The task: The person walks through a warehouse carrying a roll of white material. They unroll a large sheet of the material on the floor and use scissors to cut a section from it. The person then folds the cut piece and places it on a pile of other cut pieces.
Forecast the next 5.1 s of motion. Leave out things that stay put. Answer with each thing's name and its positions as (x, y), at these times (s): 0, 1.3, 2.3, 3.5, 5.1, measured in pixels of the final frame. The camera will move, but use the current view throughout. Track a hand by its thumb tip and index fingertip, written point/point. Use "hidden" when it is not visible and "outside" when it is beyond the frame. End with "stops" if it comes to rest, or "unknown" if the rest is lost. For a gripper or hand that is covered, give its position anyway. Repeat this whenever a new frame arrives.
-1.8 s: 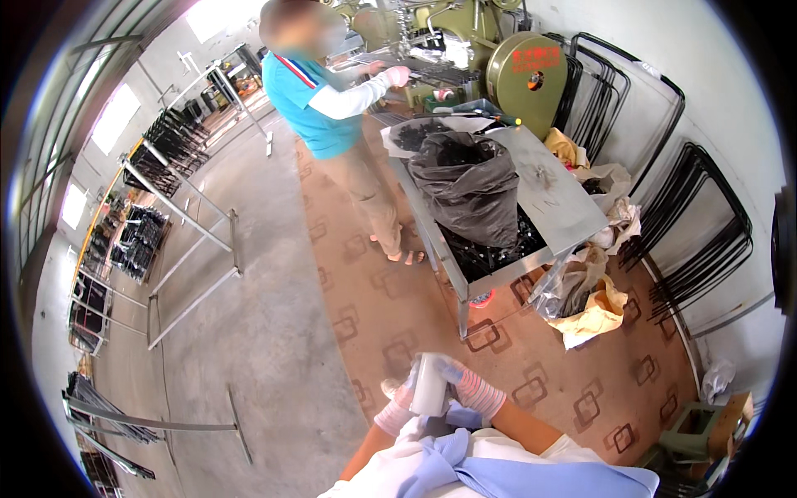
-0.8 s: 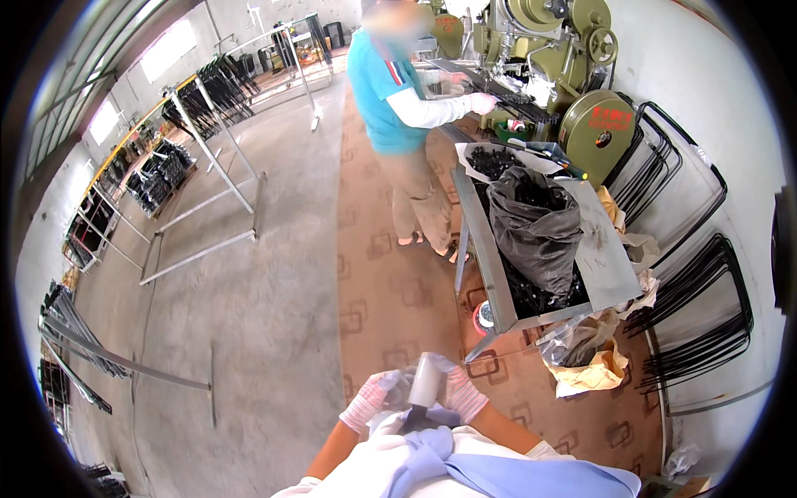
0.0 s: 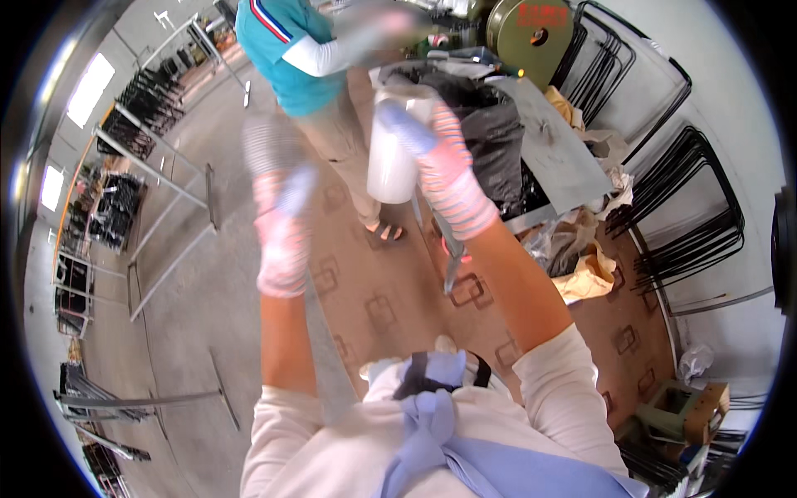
small roll of stretch film: (398, 147) (288, 292) (186, 384) (154, 466) (129, 490)
left hand: (283, 199)/(276, 167) (300, 320)/(263, 283) (176, 392)/(189, 383) (166, 479)/(167, 477) outside
right hand: (394, 137)/(383, 120) (294, 256)/(275, 267) (161, 331)/(166, 322) (142, 458)/(153, 468) (125, 486)/(127, 489)

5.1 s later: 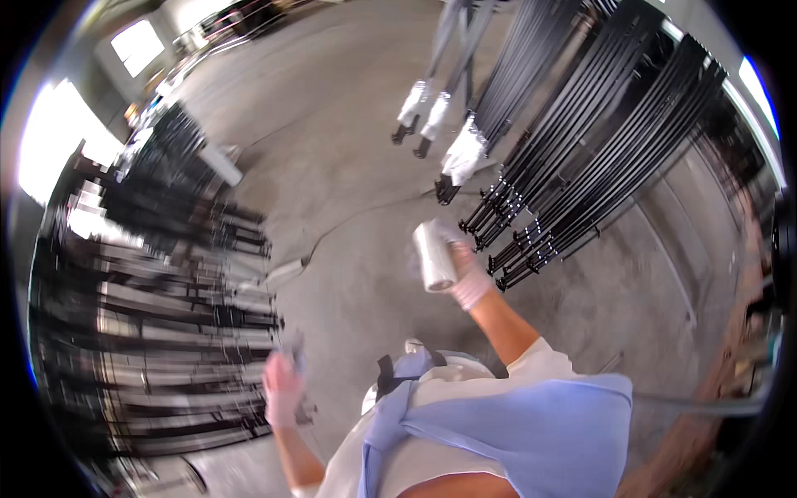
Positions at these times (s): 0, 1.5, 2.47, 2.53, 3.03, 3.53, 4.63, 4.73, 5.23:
small roll of stretch film: (435, 256) (323, 42) (339, 13) (329, 11) (281, 25) (268, 25) (261, 21) (264, 23) (239, 30)
left hand: (293, 355)/(288, 343) (293, 93)/(293, 94) (297, 30)/(288, 28) (292, 31)/(283, 30) (258, 40)/(256, 43) (259, 30)/(262, 32) (237, 33)/(237, 34) (238, 32)/(238, 33) (231, 41)/(232, 42)
right hand: (441, 225)/(426, 234) (325, 36)/(316, 41) (339, 8)/(337, 12) (329, 6)/(326, 11) (278, 23)/(275, 28) (265, 27)/(265, 28) (263, 19)/(257, 23) (266, 20)/(260, 24) (240, 27)/(239, 30)

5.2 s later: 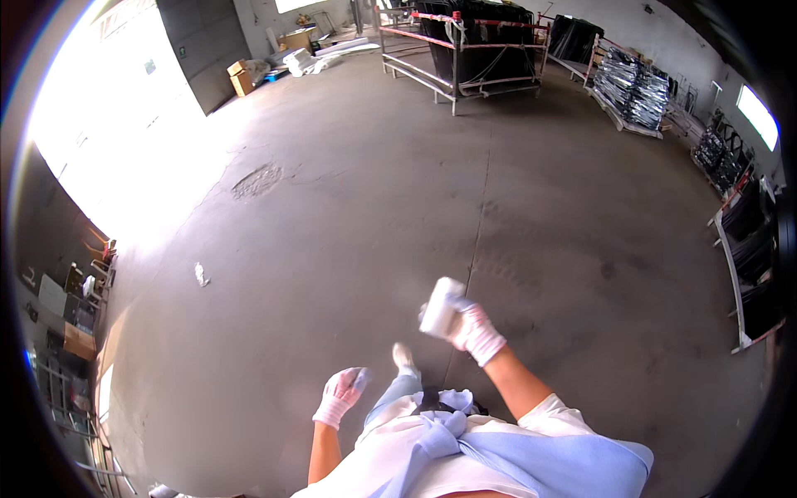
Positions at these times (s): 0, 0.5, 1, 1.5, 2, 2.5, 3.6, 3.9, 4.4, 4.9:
small roll of stretch film: (442, 308) (453, 183) (481, 134) (416, 85) (425, 70) (399, 42) (365, 28) stops
left hand: (366, 374)/(367, 373) (380, 187)/(382, 186) (403, 123)/(400, 126) (359, 118)/(359, 121) (384, 68)/(385, 69) (363, 67)/(362, 70) (359, 39)/(358, 41) (352, 40)/(351, 42) (358, 24)/(358, 26) (348, 31)/(349, 32)
right hand: (456, 297)/(443, 294) (465, 172)/(438, 183) (492, 129)/(479, 129) (422, 77)/(415, 84) (432, 67)/(425, 69) (403, 39)/(395, 43) (371, 27)/(370, 29) (359, 23)/(356, 26) (370, 26)/(366, 29) (366, 23)/(362, 25)

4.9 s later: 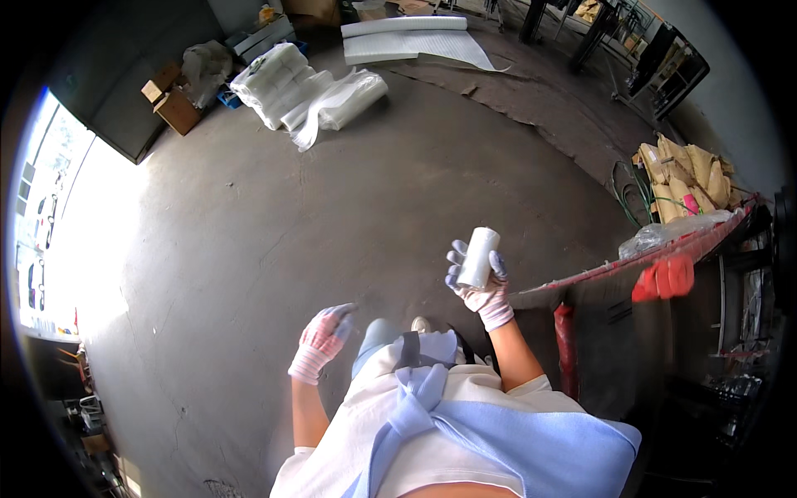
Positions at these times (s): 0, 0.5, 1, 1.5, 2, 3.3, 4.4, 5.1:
small roll of stretch film: (478, 258) (445, 107) (475, 81) (428, 17) (415, 2) (417, 9) (386, 6) outside
partly rolled white foam sheet: (413, 44) (413, 44) (413, 44) (413, 44) (413, 44) (413, 44) (393, 54) (404, 27)
left hand: (349, 323)/(355, 312) (311, 163)/(312, 165) (370, 95)/(375, 94) (347, 78)/(350, 82) (344, 56)/(345, 60) (368, 24)/(371, 28) (357, 47)/(358, 50) (374, 1)/(374, 3)
right hand: (498, 255)/(464, 248) (458, 102)/(435, 105) (487, 77)/(472, 79) (433, 12)/(424, 18) outside/(410, 4) (415, 6)/(414, 11) (383, 4)/(389, 12) outside/(402, 1)

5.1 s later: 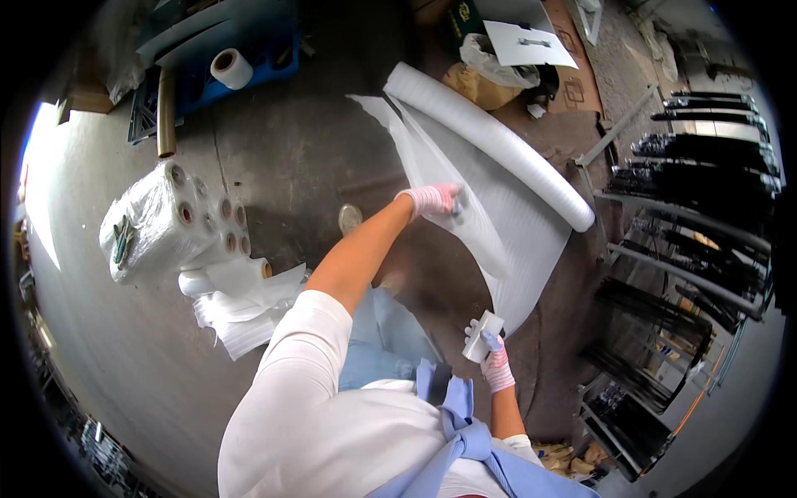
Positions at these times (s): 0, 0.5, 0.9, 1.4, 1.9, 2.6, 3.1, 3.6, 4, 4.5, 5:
small roll of stretch film: (482, 337) (494, 372) (503, 352) (521, 261) (576, 255) (622, 262) (653, 218) (668, 142) (672, 105) outside outside
partly rolled white foam sheet: (492, 193) (488, 226) (483, 243) (474, 196) (432, 162) (465, 152) (481, 126) (495, 73) (507, 56) (519, 63) (490, 62)
left hand: (460, 210)/(463, 198) (446, 202)/(453, 204) (380, 136)/(381, 134) (324, 136)/(319, 134) (335, 56)/(338, 57) outside outside outside outside outside outside
right hand: (484, 334)/(478, 321) (497, 370)/(491, 359) (514, 351)/(506, 340) (536, 262)/(527, 251) (587, 253)/(578, 242) (638, 265)/(625, 244) (649, 213)/(648, 205) (661, 142)/(659, 137) (665, 102)/(666, 97) outside outside

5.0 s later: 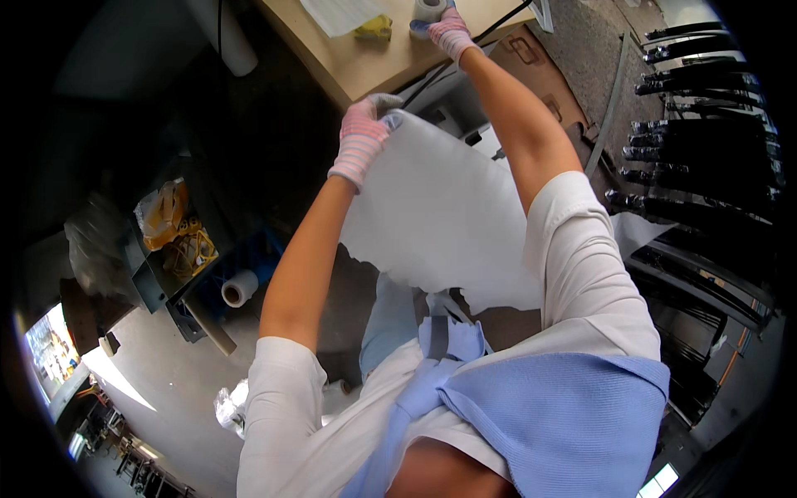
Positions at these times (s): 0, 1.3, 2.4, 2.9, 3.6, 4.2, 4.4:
small roll of stretch film: (427, 15) (379, 9) (379, 9) (379, 9) (379, 9) hidden hidden
partly rolled white foam sheet: (442, 212) (518, 217) (521, 218) (520, 219) (513, 250) (499, 250) (502, 262)
left hand: (397, 118)/(394, 101) (434, 71)/(444, 64) (383, 63)/(388, 61) (374, 50)/(383, 49) (457, 137)/(470, 131) (433, 230)/(428, 212) (473, 227)/(456, 186)
right hand: (402, 25)/(423, 2) (595, 202)/(592, 187) (625, 182)/(617, 178) (627, 187)/(623, 183) (526, 170)/(519, 150) (559, 210)/(563, 196) (547, 217)/(553, 202)

